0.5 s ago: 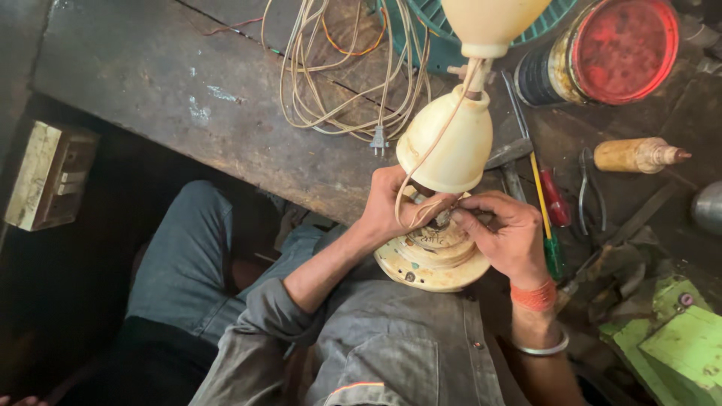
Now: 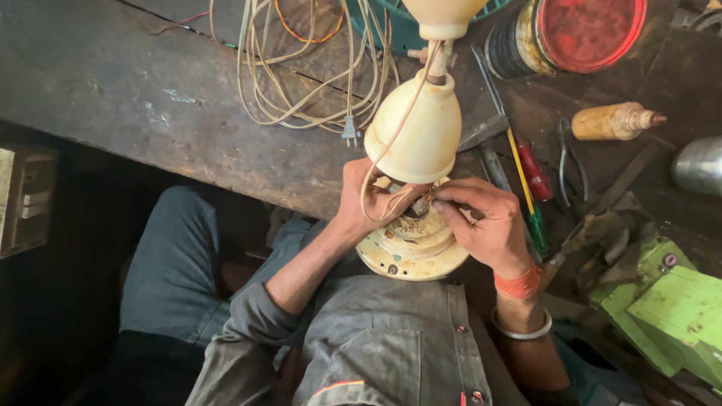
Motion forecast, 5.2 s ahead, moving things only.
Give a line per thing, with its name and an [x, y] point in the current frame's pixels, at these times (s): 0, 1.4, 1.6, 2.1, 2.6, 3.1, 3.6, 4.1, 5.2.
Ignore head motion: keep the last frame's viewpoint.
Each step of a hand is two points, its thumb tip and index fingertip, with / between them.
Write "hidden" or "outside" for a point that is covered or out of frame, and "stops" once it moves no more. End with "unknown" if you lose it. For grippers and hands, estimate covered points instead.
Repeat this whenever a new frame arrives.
right hand: [439, 202]/[440, 190] [442, 202]/[441, 192] [438, 204]/[444, 190] [445, 189]/[451, 198] [424, 206]/[443, 203] [424, 211]/[444, 211] [421, 213]/[438, 204] [423, 209]/[443, 191] [418, 212]/[435, 191]

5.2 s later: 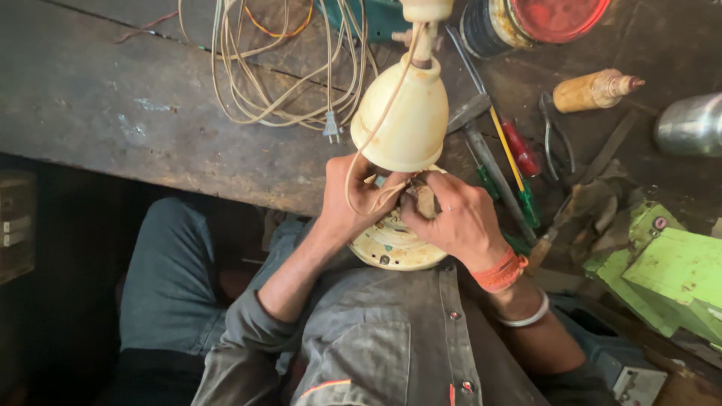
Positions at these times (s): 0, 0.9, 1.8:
beige power cord with plug: [350, 171] [351, 170] [332, 164]
right hand: [407, 201]/[422, 177] [402, 201]/[416, 176] [417, 187]/[419, 176]

